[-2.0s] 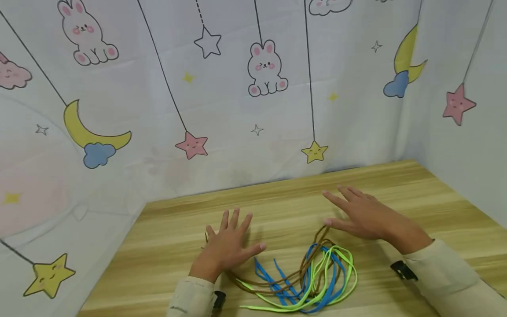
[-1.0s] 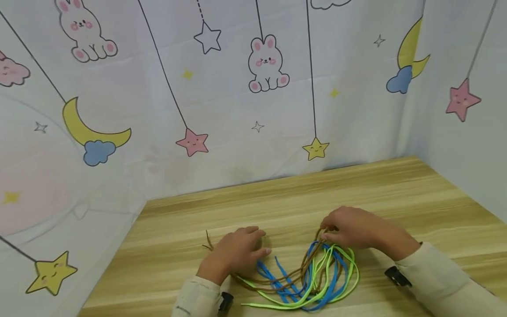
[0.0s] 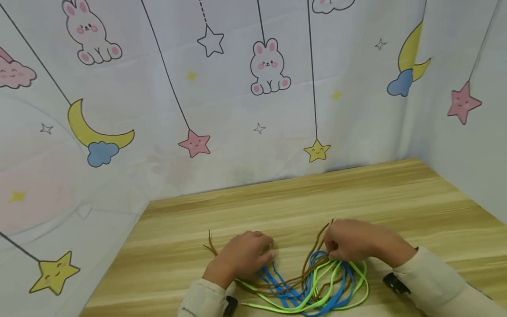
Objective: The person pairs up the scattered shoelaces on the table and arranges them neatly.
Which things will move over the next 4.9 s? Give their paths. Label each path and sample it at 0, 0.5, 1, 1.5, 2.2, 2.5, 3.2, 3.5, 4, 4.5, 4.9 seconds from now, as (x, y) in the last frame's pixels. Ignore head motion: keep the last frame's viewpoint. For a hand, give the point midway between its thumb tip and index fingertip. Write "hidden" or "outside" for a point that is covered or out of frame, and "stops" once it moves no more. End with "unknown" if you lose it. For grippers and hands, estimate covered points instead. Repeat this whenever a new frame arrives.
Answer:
brown shoelace: (306, 261) (309, 258) (310, 245) (312, 232) (315, 208) (318, 199) (322, 186) (324, 179) (323, 177) (325, 182) (328, 177)
left hand: (270, 246) (271, 247) (277, 245) (285, 248) (277, 252) (272, 247) (253, 225) (240, 215) (219, 206) (209, 206) (206, 208)
right hand: (324, 256) (323, 255) (317, 243) (317, 234) (321, 210) (324, 200) (341, 178) (352, 171) (363, 161) (375, 151) (394, 146)

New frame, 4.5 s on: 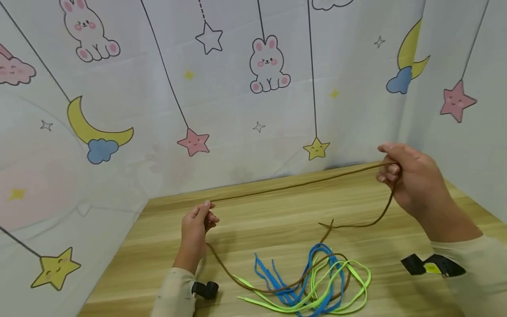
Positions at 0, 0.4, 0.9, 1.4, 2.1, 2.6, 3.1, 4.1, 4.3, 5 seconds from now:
brown shoelace: (323, 180) (327, 175) (328, 170) (325, 169) (321, 178) (317, 184) (316, 184) (304, 202) (301, 205) (301, 207)
left hand: (208, 204) (206, 205) (199, 207) (195, 207) (189, 208) (188, 206) (188, 204) (190, 210) (191, 212) (185, 212)
right hand: (373, 150) (392, 145) (399, 146) (400, 145) (397, 156) (393, 162) (391, 164) (377, 184) (376, 185) (381, 188)

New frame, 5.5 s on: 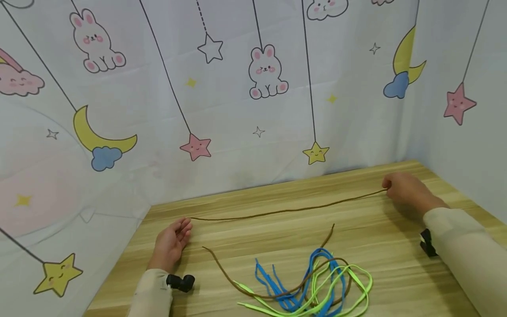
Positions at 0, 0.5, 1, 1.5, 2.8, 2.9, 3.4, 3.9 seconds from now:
left hand: (179, 218) (176, 219) (176, 218) (176, 218) (231, 205) (234, 206) (244, 208) (247, 210)
right hand: (381, 189) (387, 188) (390, 188) (381, 188) (318, 228) (319, 231) (325, 239) (322, 241)

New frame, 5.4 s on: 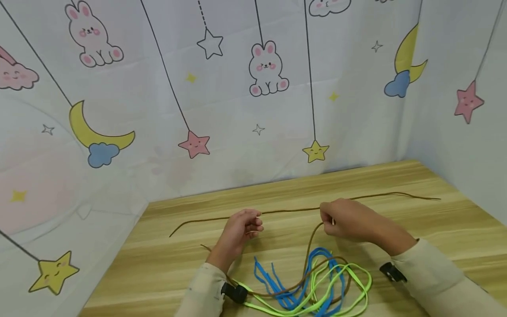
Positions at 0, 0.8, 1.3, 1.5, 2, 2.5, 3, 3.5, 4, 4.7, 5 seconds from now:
brown shoelace: (303, 280) (307, 271) (313, 266) (313, 267) (309, 265) (295, 252) (287, 229) (289, 222) (293, 216) (304, 213) (304, 203)
left hand: (255, 212) (290, 227) (306, 241) (305, 244) (297, 242) (288, 236) (282, 235) (269, 239) (263, 235) (265, 232) (253, 226)
right hand: (323, 222) (314, 205) (318, 195) (322, 188) (339, 174) (365, 160) (390, 144) (399, 145) (403, 148) (415, 154) (420, 155)

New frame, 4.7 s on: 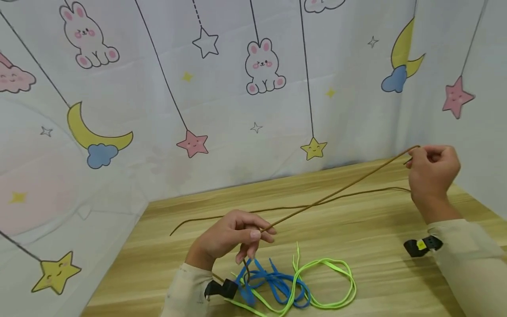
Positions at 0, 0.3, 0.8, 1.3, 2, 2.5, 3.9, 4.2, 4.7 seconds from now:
brown shoelace: (301, 210) (301, 201) (295, 180) (294, 173) (291, 174) (286, 176) (280, 190) (283, 197) (287, 205)
left hand: (262, 230) (250, 224) (223, 202) (201, 190) (175, 188) (174, 192) (179, 210) (181, 214) (181, 220)
right hand: (412, 150) (416, 151) (417, 156) (413, 158) (413, 159) (412, 158) (400, 164) (403, 172) (403, 181)

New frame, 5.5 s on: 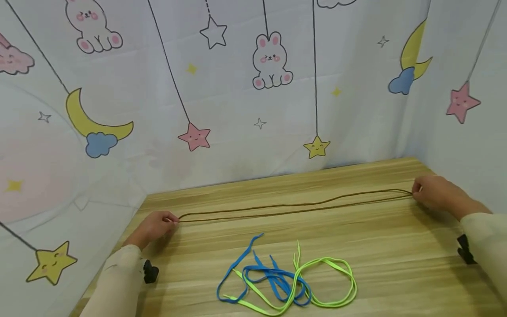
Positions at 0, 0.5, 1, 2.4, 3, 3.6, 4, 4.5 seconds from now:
left hand: (175, 222) (175, 223) (173, 221) (248, 243) (254, 242) (279, 231) (287, 224) (290, 226)
right hand: (408, 193) (410, 196) (414, 197) (336, 209) (312, 214) (296, 218) (293, 223) (291, 228)

